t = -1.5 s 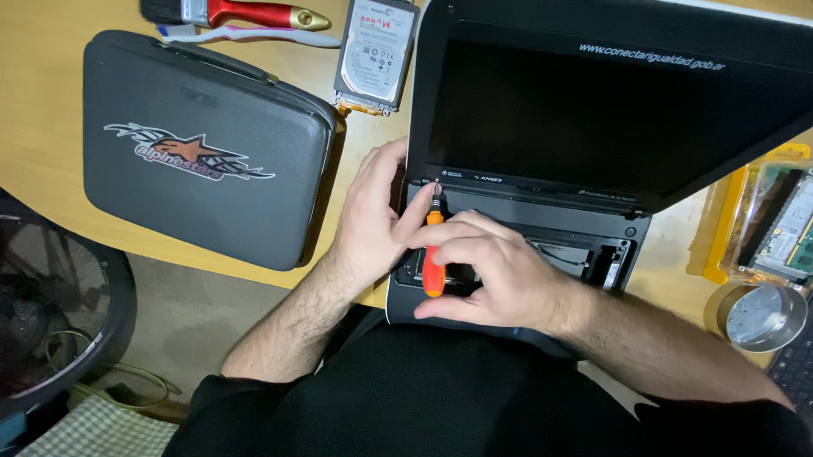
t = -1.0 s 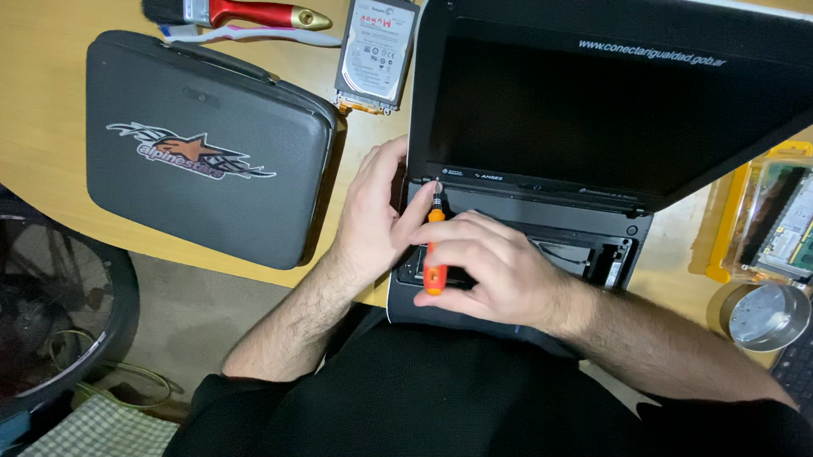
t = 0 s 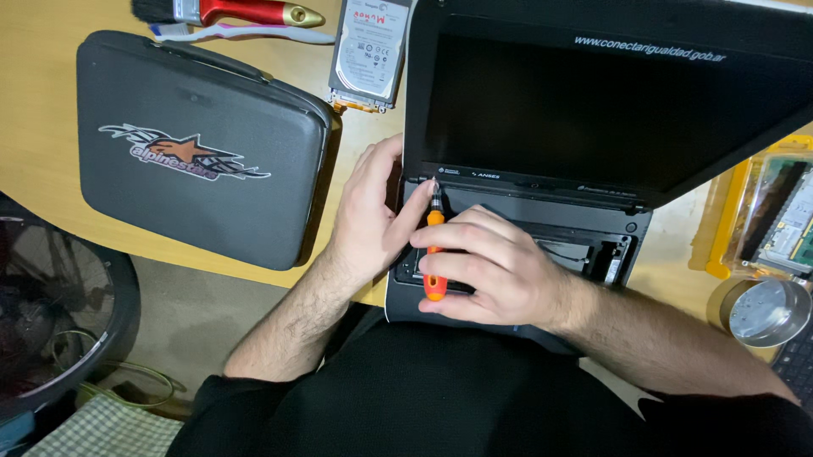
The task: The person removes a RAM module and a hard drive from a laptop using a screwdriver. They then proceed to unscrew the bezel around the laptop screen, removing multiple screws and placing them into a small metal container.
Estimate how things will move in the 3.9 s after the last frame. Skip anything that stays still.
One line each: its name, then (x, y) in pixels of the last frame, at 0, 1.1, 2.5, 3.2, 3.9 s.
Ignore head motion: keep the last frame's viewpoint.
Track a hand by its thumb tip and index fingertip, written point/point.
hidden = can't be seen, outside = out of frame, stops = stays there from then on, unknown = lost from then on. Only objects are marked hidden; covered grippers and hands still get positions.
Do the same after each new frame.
orange and red screwdriver: (436, 251) (443, 261) (647, 379) outside (748, 368)
small round metal container: (763, 311) (763, 311) (763, 311) (763, 311) (663, 299)
left hand: (431, 182)/(421, 139) (448, 195)/(425, 169) (601, 321)/(614, 310) (593, 338)/(609, 320) (619, 372)/(636, 357)
right hand: (416, 306)/(415, 266) (427, 326)/(426, 286) (631, 331)/(643, 336) outside (726, 338)/(731, 334)

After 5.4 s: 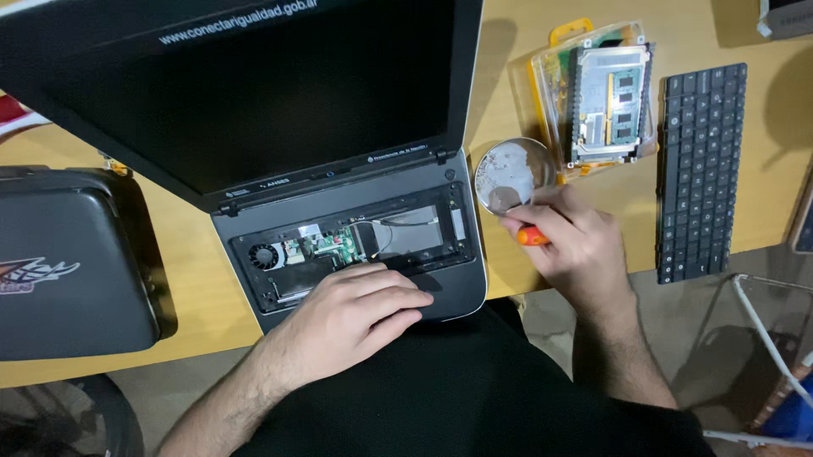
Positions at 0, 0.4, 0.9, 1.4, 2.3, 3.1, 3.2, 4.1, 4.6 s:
orange and red screwdriver: (530, 235) (552, 200) (576, 208) (493, 238) (461, 222) (459, 221) (454, 222) (443, 225) (453, 212)
small round metal container: (514, 178) (549, 141) (547, 133) stops
yellow plastic package topped with drive caddy and RAM: (597, 99) (621, 75) (620, 67) stops
left hand: (421, 315)/(432, 300) (420, 308)/(432, 294) (403, 311)/(413, 298) (202, 231)/(157, 237) (240, 219)/(170, 161) (240, 217)/(174, 163) (239, 218)/(177, 165) (239, 220)/(167, 163) (239, 220)/(169, 163)
right hand: (505, 226)/(519, 215) (525, 183)/(541, 182) (546, 185)/(559, 175) (516, 267)/(485, 234) (444, 227)/(450, 205) (440, 222)/(451, 206) (434, 225)/(455, 214) (428, 277)/(458, 246) (464, 270)/(454, 251)

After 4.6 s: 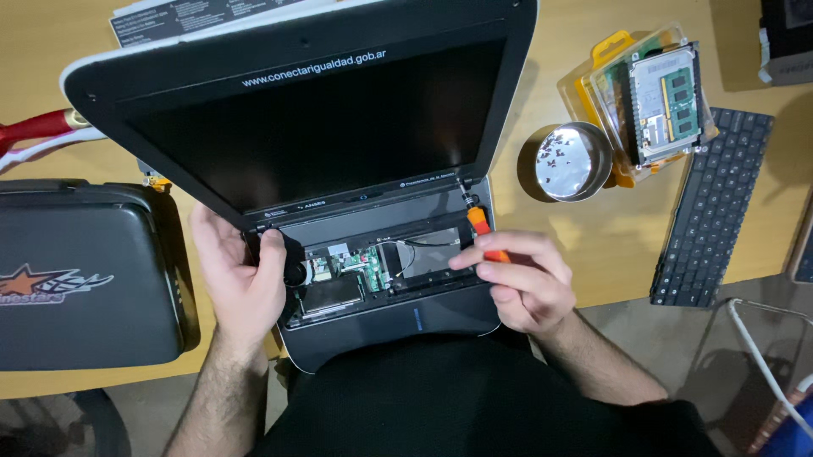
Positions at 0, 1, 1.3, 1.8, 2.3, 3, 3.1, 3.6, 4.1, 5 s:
orange and red screwdriver: (485, 234) (480, 241) (481, 241) (483, 241) (478, 244) (486, 239) (484, 242) (537, 248) (560, 241) (355, 287)
tiny bezel screw: (457, 178) (456, 178) (458, 179) (460, 179) (459, 179) (463, 178) (464, 179) (503, 184) (569, 185) hidden
left hand: (272, 234)/(214, 178) (270, 233)/(212, 179) (270, 233)/(211, 180) (270, 232)/(210, 179) (272, 233)/(212, 177) (272, 232)/(212, 178) (273, 231)/(212, 176) (271, 233)/(213, 178) (270, 232)/(212, 181) (171, 182)/(93, 94)
right hand: (496, 289)/(486, 271) (487, 292)/(481, 271) (481, 292)/(487, 271) (489, 296)/(490, 267) (478, 298)/(488, 268) (495, 296)/(486, 272) (494, 296)/(485, 273) (552, 302)/(549, 268) (542, 285)/(547, 262) (396, 356)/(359, 308)

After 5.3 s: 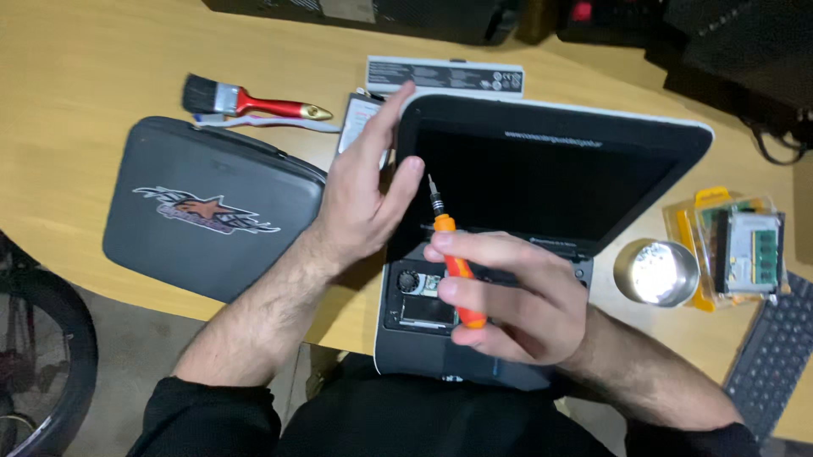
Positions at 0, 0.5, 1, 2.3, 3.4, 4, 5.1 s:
orange and red screwdriver: (455, 260) (436, 220) (426, 215) (419, 211) stops
tiny bezel screw: (418, 110) (418, 110) (418, 110) (423, 131) stops
left hand: (414, 156)/(404, 90) (409, 133)/(423, 91) (407, 145)/(424, 111) stops
right hand: (467, 334)/(444, 287) (433, 294)/(421, 249) (417, 281)/(417, 233) (404, 287)/(410, 233) (417, 285)/(402, 240) (412, 282)/(404, 249) (419, 280)/(405, 249)

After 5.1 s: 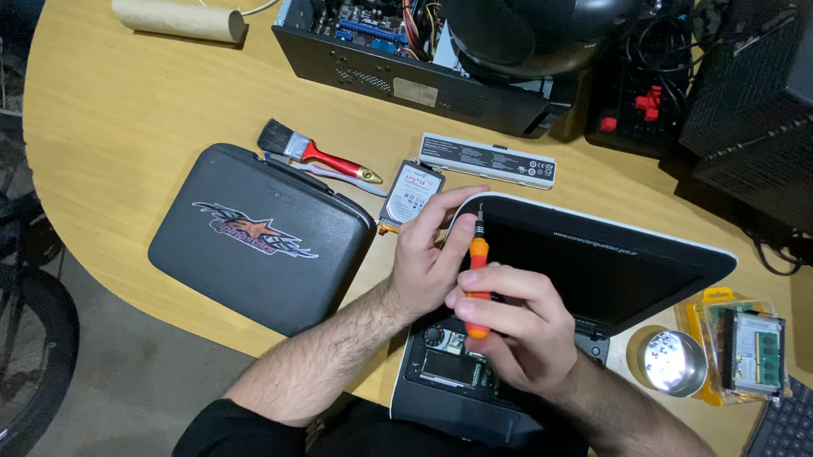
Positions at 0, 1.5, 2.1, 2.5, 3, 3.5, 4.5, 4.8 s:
orange and red screwdriver: (478, 274) (478, 276) (480, 277) (479, 276) (481, 276) (488, 275) (488, 278) (490, 287)
right hand: (474, 338)/(465, 309) (464, 338)/(470, 306) (469, 340)/(473, 305) (470, 337)/(475, 303) (470, 334)/(471, 302) (496, 335)/(479, 294) (492, 341)/(487, 309) (497, 349)/(491, 319)

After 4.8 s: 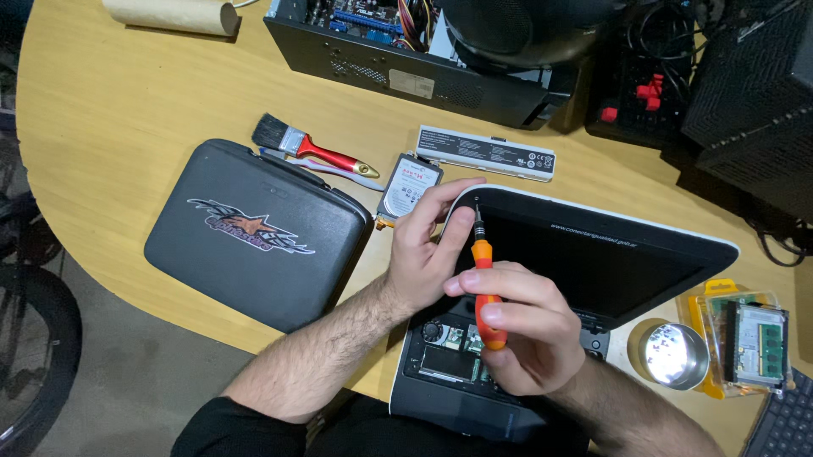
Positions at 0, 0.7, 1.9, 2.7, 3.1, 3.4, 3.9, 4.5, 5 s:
orange and red screwdriver: (486, 282) (476, 272) (519, 322) (726, 418) (725, 401) (723, 404) (729, 424) (765, 364) (783, 343)
tiny bezel screw: (476, 198) (476, 198) (492, 243) hidden hidden hidden hidden hidden hidden
left hand: (464, 211)/(477, 183) (464, 211)/(477, 183) (467, 212)/(478, 184) (452, 214)/(446, 167) (454, 215)/(447, 169) (453, 215)/(449, 170) (453, 216)/(451, 170) (498, 225)/(483, 173) (708, 258)/(700, 216)
right hand: (493, 345)/(487, 314) (471, 334)/(485, 304) (547, 394)/(508, 350) (713, 428)/(694, 397) (704, 374)/(715, 381) (712, 374)/(719, 380) (696, 389)/(701, 392) (740, 358)/(783, 353) (767, 306)/(782, 347)

